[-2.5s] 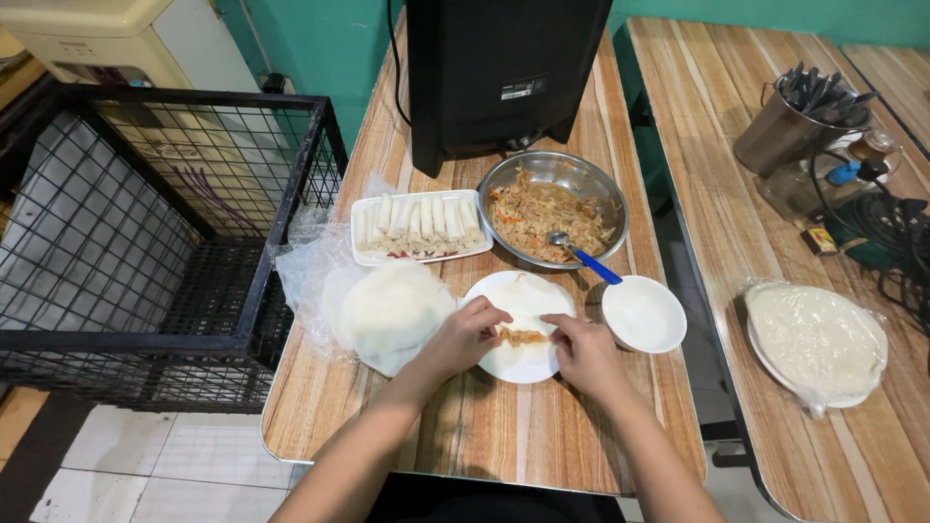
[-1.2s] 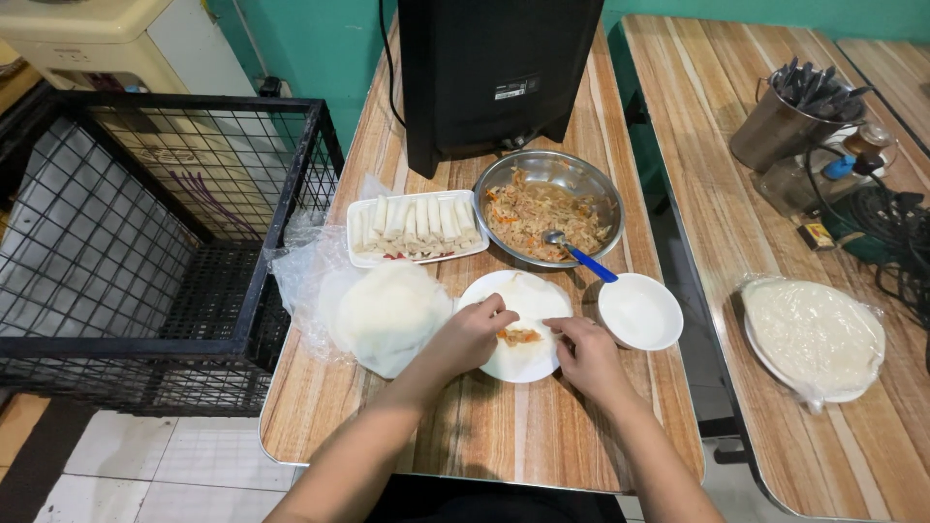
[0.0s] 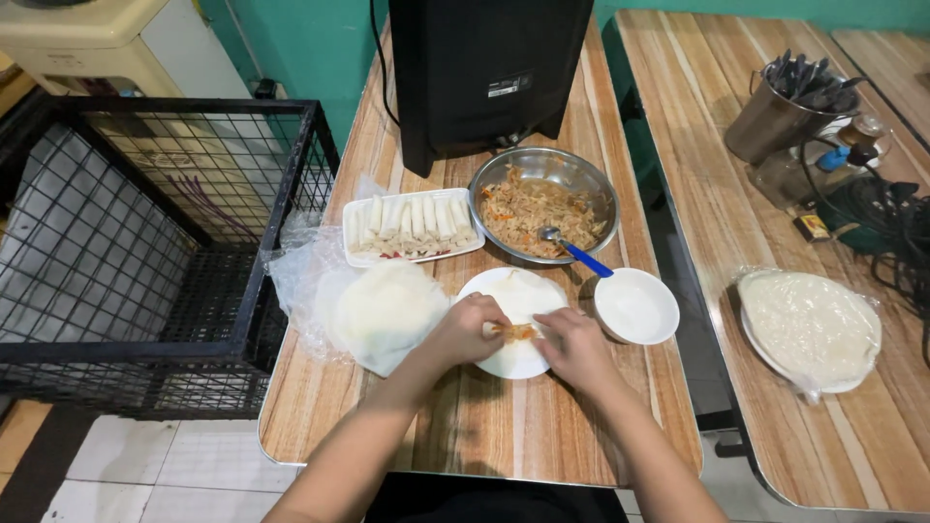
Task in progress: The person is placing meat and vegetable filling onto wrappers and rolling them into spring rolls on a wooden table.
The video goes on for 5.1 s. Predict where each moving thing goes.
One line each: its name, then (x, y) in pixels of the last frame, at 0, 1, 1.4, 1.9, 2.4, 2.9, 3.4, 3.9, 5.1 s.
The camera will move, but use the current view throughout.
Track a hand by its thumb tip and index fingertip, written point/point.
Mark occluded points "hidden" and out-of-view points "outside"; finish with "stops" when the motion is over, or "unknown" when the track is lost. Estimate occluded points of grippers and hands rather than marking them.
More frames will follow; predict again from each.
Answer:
left hand: (503, 339)/(507, 328) (498, 339)/(511, 305) (497, 333)/(506, 299) (514, 355)/(511, 334) (501, 339)/(500, 339) (502, 337)/(502, 334) (501, 324)/(509, 313) (502, 326)/(508, 308) (505, 344)/(513, 321)
right hand: (541, 343)/(535, 322) (541, 353)/(542, 356) (539, 342)/(540, 342) (541, 334)/(544, 335) (523, 345)/(529, 340) (525, 334)/(523, 334) (534, 327)/(528, 325) (529, 325)/(531, 321) (525, 340)/(518, 327)

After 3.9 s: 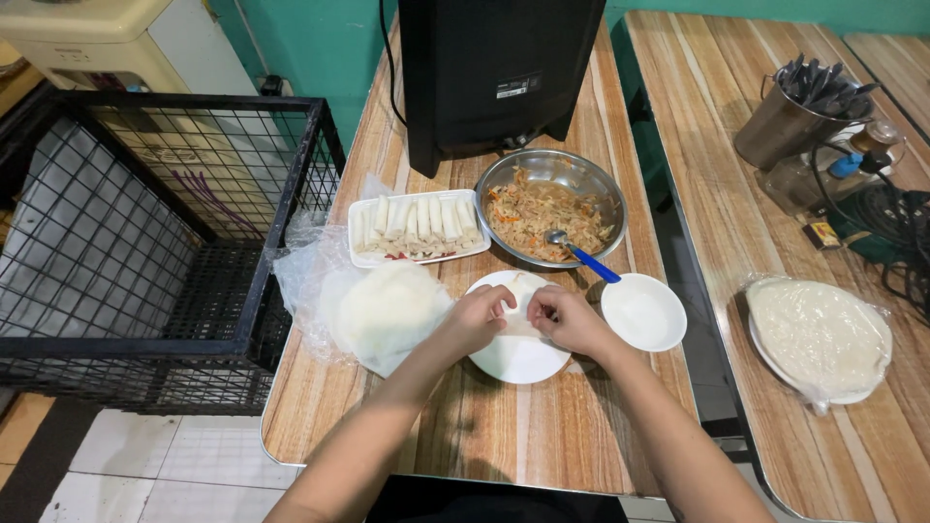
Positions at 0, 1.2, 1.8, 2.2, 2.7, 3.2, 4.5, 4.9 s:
left hand: (505, 326)/(512, 308) (508, 345)/(517, 322) (517, 326)/(514, 329) (514, 328)/(517, 321) (515, 330)/(518, 321) (510, 321)/(512, 313) (480, 307)/(478, 314) (497, 319)/(508, 290)
right hand: (532, 326)/(534, 322) (528, 341)/(522, 328) (526, 331)/(527, 332) (527, 326)/(532, 327) (529, 325)/(530, 323) (521, 329)/(520, 322) (512, 323)/(499, 317) (511, 329)/(505, 323)

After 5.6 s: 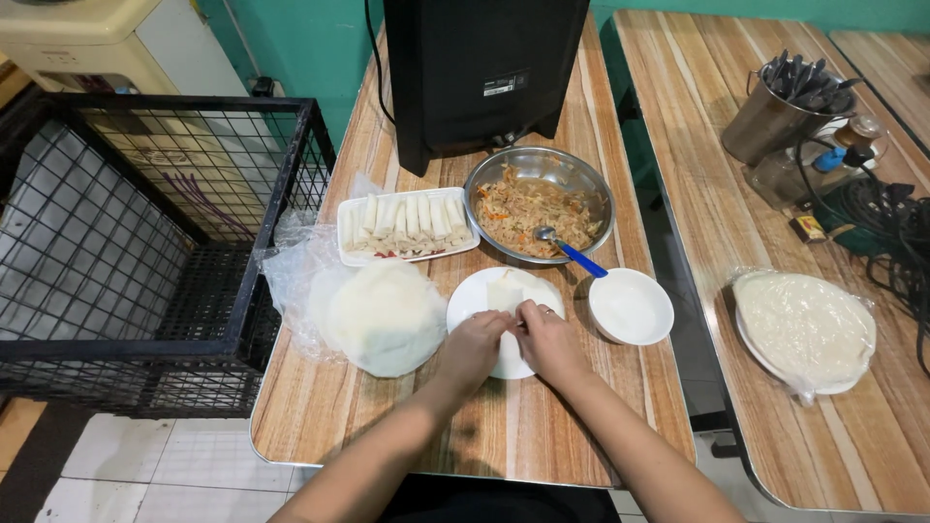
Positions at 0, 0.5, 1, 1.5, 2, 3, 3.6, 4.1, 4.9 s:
left hand: (501, 330)/(513, 327) (514, 328)/(527, 324) (521, 331)/(530, 326) (511, 337)/(522, 327) (496, 338)/(509, 331) (500, 311)/(506, 302) (491, 317)/(501, 311) (495, 299)/(498, 303) (487, 285)/(491, 264)
right hand: (518, 325)/(524, 320) (547, 334)/(539, 331) (559, 323)/(550, 319) (531, 332)/(527, 322) (527, 334)/(523, 320) (523, 307)/(518, 302) (513, 315)/(514, 311) (520, 300)/(516, 300) (519, 310)/(516, 305)

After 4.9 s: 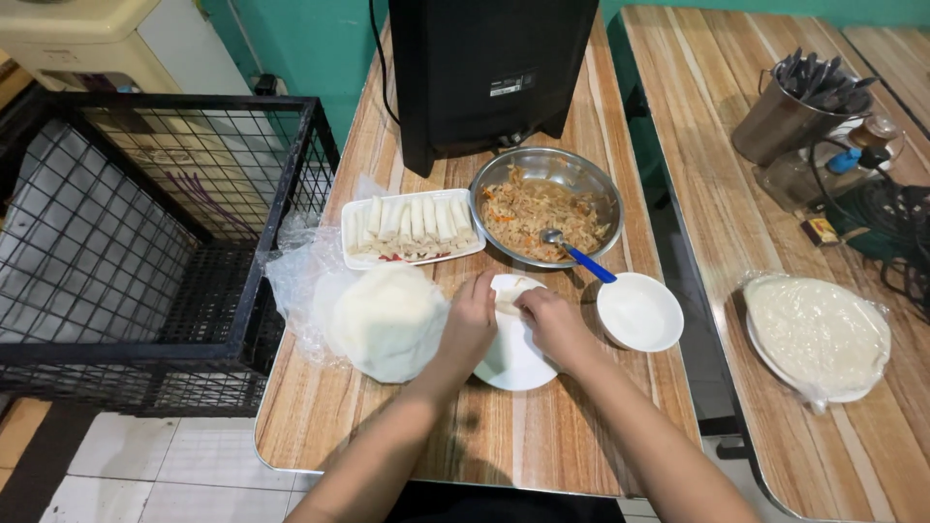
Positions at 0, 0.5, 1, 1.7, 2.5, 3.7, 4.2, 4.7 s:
spring roll (white wrapper with filling): (509, 299) (520, 314) (528, 328) (519, 322) (525, 326) (518, 320) (518, 316) (523, 315)
left hand: (493, 289)/(497, 268) (513, 344)/(529, 322) (526, 359)/(526, 332) (531, 370)/(531, 338) (527, 370)/(521, 329) (501, 315)/(517, 316) (497, 305)/(512, 316) (510, 329)/(530, 306)
right hand: (525, 313)/(521, 308) (530, 332)/(525, 336) (564, 323)/(561, 314) (549, 316)/(539, 303) (518, 366)/(542, 320) (536, 333)/(529, 327) (530, 332)/(521, 323) (531, 325)/(529, 322)

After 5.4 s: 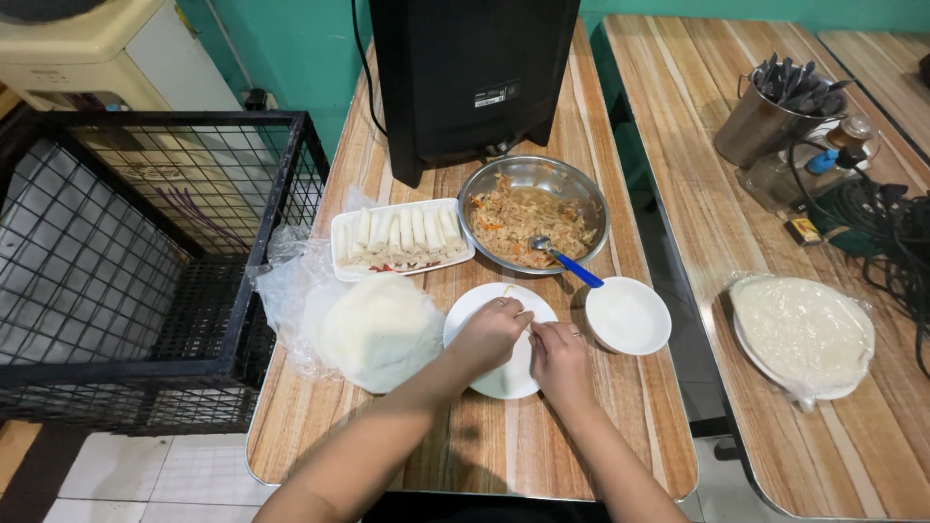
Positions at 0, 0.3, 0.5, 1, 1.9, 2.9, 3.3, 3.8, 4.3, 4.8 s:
spring roll (white wrapper with filling): (523, 318) (526, 321) (527, 325) (502, 336) (388, 196) hidden hidden hidden hidden hidden
thin round white wrapper: (381, 328) (381, 328) (381, 328) (381, 328) (381, 328) (355, 330) (379, 305) (484, 295) (506, 301) (522, 312)
left hand: (512, 327)/(529, 315) (508, 329)/(518, 324) (514, 340)/(520, 331) (500, 323)/(504, 320) (396, 203)/(391, 189) (309, 322)/(290, 304) (394, 355)/(352, 269) (456, 277)/(447, 280) (468, 281)/(468, 274) (511, 294)/(507, 287)
right hand: (537, 336)/(532, 328) (535, 335)/(533, 326) (544, 336)/(536, 320) (525, 330)/(515, 326) (487, 347)/(477, 329) (373, 342)/(380, 341) (414, 258)/(410, 253) (504, 280)/(513, 248) (549, 269)/(544, 269) (580, 235)/(534, 240)

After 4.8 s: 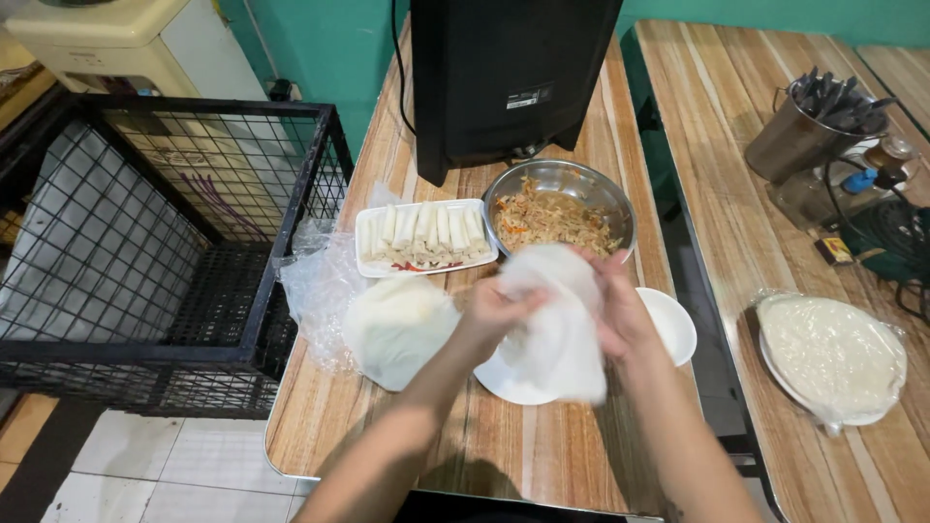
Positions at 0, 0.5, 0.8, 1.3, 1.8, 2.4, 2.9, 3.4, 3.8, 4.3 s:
thin round white wrapper: (555, 320) (523, 321) (527, 339) stops
metal spoon with blue handle: (586, 268) (586, 268) (586, 268) (586, 265) (579, 221) (569, 263) (577, 263) (597, 244) (598, 312) (574, 367)
left hand: (544, 301)/(540, 293) (485, 319)/(438, 266) (495, 358)/(498, 317) (499, 352)/(490, 313) (492, 350)/(486, 323) (506, 299)/(513, 271) (527, 272)/(531, 255) (530, 245)/(543, 224) (478, 296)/(486, 270) (532, 378)/(528, 354)
right hand: (620, 246)/(571, 248) (560, 330)/(566, 303) (566, 337)/(559, 322) (580, 283)/(591, 259) (587, 236)/(579, 218) (588, 264)/(579, 264) (589, 259)/(580, 262) (614, 244)/(602, 239) (624, 309)/(607, 303) (599, 379)/(583, 364)

